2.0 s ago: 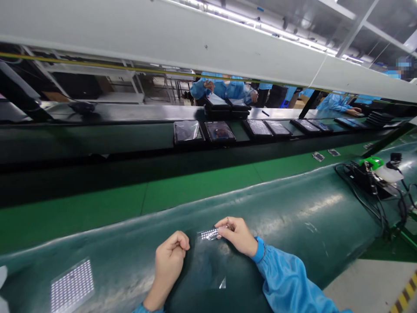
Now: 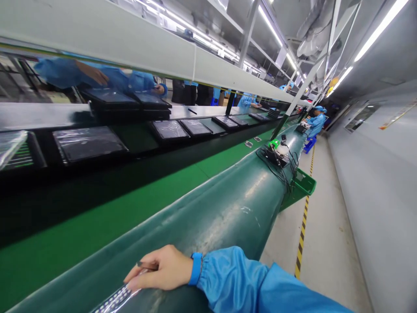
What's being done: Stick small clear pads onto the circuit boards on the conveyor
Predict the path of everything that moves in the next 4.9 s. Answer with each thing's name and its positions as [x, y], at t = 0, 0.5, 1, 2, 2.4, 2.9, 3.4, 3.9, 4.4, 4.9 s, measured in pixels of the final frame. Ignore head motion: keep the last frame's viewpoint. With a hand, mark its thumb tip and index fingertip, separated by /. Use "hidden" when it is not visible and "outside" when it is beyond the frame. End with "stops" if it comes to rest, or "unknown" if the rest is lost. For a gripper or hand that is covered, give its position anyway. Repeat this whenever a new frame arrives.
clear plastic sheet with a few rows of pads: [121, 303] [116, 307] outside outside outside outside outside outside stops
metal tweezers: [143, 265] [143, 266] [150, 268] [152, 275] [151, 275] [150, 281] [147, 294] [148, 291] stops
right hand: [117, 299]/[123, 286] [117, 299]/[122, 285] [125, 295]/[126, 291] [134, 296]/[134, 298] [137, 295]/[134, 294] [135, 303]/[134, 297] outside outside outside outside/[130, 310]

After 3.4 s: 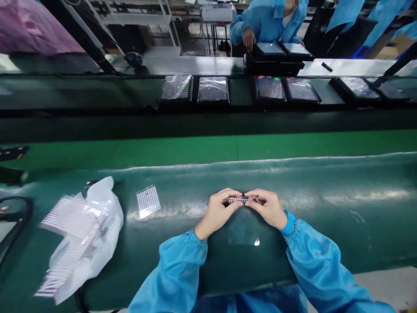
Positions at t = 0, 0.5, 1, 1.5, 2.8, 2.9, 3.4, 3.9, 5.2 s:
metal tweezers: [256, 198] [257, 198] [257, 199] [256, 196] [259, 200] [259, 200] [258, 199] [257, 201] [265, 184]
right hand: [246, 203]/[244, 198] [247, 199]/[246, 200] [247, 200]/[246, 202] [246, 203]/[245, 198] [250, 200]/[247, 204] [250, 199]/[247, 203] [249, 199]/[247, 200] [245, 203]/[245, 204] [259, 186]/[255, 187]

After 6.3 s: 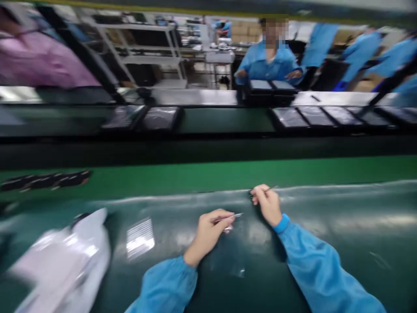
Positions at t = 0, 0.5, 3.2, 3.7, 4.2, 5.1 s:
clear plastic sheet with a few rows of pads: [229, 243] [236, 246] [240, 242] [241, 241] [241, 244] hidden
metal tweezers: [265, 190] [268, 195] hidden hidden hidden [254, 190]
left hand: [235, 220]/[236, 220] [238, 224]/[239, 220] [240, 228]/[242, 216] [239, 229]/[242, 215] [239, 225]/[241, 217] unknown

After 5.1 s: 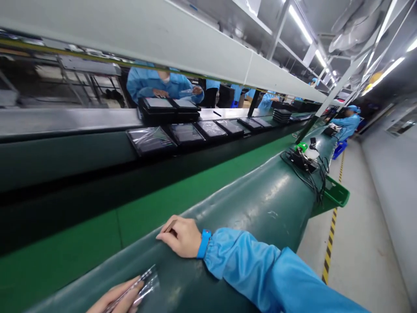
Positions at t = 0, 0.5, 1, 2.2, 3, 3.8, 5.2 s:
metal tweezers: [171, 228] [170, 227] [174, 224] [181, 229] [168, 250] [29, 258] outside
right hand: [155, 236]/[161, 239] [150, 236]/[160, 239] [156, 234]/[162, 239] [166, 240]/[174, 238] [152, 253]/[148, 253] [21, 294]/[1, 283] outside

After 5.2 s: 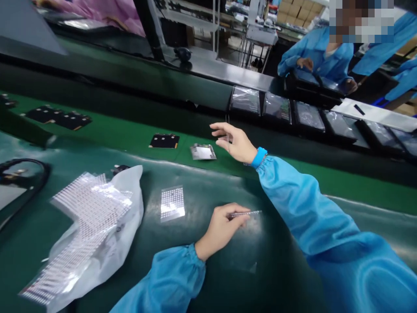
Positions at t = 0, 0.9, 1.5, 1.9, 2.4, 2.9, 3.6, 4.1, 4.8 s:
clear plastic sheet with a few rows of pads: [245, 237] [263, 226] [264, 226] [263, 225] stops
metal tweezers: [228, 132] [295, 199] [295, 197] [295, 196] [302, 167] [289, 152] [292, 155] [298, 157] [291, 190]
left hand: [250, 217]/[250, 216] [267, 206]/[267, 208] [266, 207]/[268, 208] [265, 207]/[268, 208] [263, 207]/[267, 208] [262, 207]/[266, 208] stops
right hand: [213, 144]/[211, 132] [289, 204]/[288, 200] [285, 200]/[284, 199] [285, 200]/[284, 199] [291, 170]/[293, 171] [278, 152]/[284, 152] [282, 156]/[286, 156] [287, 157]/[291, 158] [282, 196]/[282, 195]

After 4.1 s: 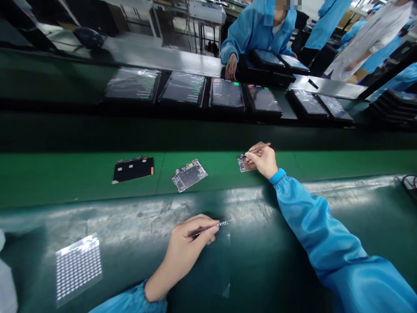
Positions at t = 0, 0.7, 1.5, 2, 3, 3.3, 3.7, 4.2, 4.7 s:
metal tweezers: [256, 150] [242, 202] [230, 171] [217, 161] [230, 165] [234, 164] [222, 157] [209, 164] [216, 152]
circuit board with black back: [134, 170] [134, 170] [134, 170] [134, 170] [134, 170] [134, 170] [134, 170] [179, 171] [197, 168]
right hand: [244, 153]/[250, 152] [231, 215]/[235, 211] [217, 180]/[224, 177] [205, 167]/[212, 165] [218, 170]/[224, 169] [221, 169]/[227, 168] [221, 163]/[215, 161] [210, 173]/[199, 157] [207, 168]/[197, 146]

